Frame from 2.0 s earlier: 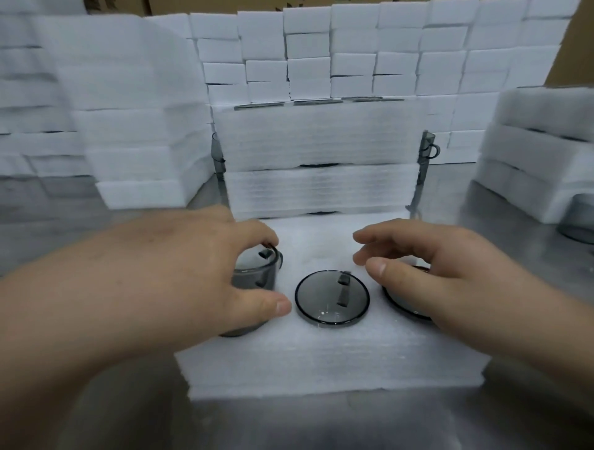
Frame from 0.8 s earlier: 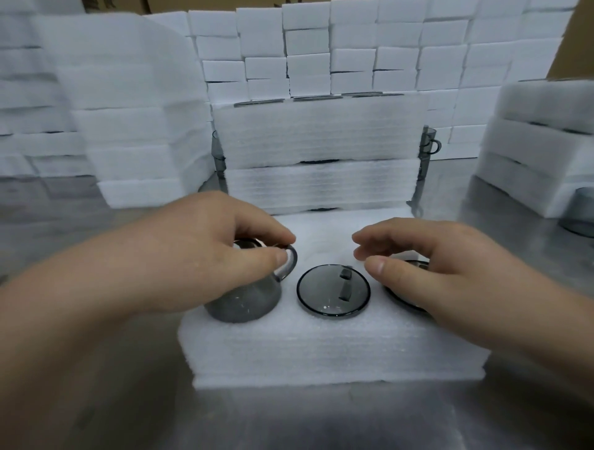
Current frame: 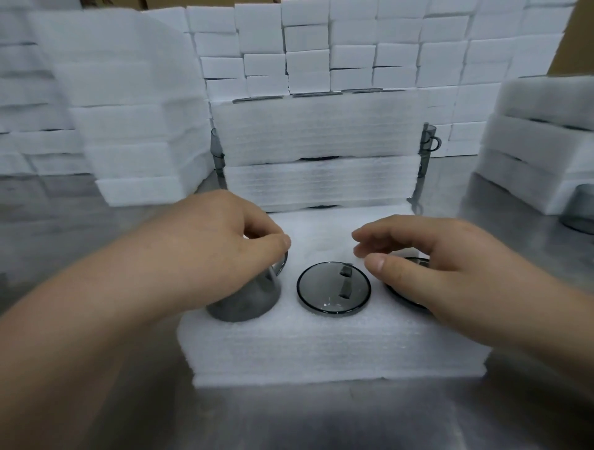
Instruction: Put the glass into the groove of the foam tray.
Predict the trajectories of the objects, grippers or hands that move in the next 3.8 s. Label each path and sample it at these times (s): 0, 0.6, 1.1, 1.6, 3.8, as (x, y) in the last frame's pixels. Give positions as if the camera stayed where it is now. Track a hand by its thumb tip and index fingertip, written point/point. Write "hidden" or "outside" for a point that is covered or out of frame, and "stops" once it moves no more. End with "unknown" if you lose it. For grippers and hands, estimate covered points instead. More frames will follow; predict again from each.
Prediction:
smoky gray glass cup with handle: (245, 286) (249, 294) (253, 291) (258, 294) (258, 294)
left hand: (293, 234)/(318, 221) (172, 277)/(282, 271) (294, 269)/(287, 254) unknown
right hand: (361, 264)/(344, 256) (356, 260)/(343, 255) (364, 266)/(344, 252) (359, 263)/(339, 253) (386, 260)/(354, 197)

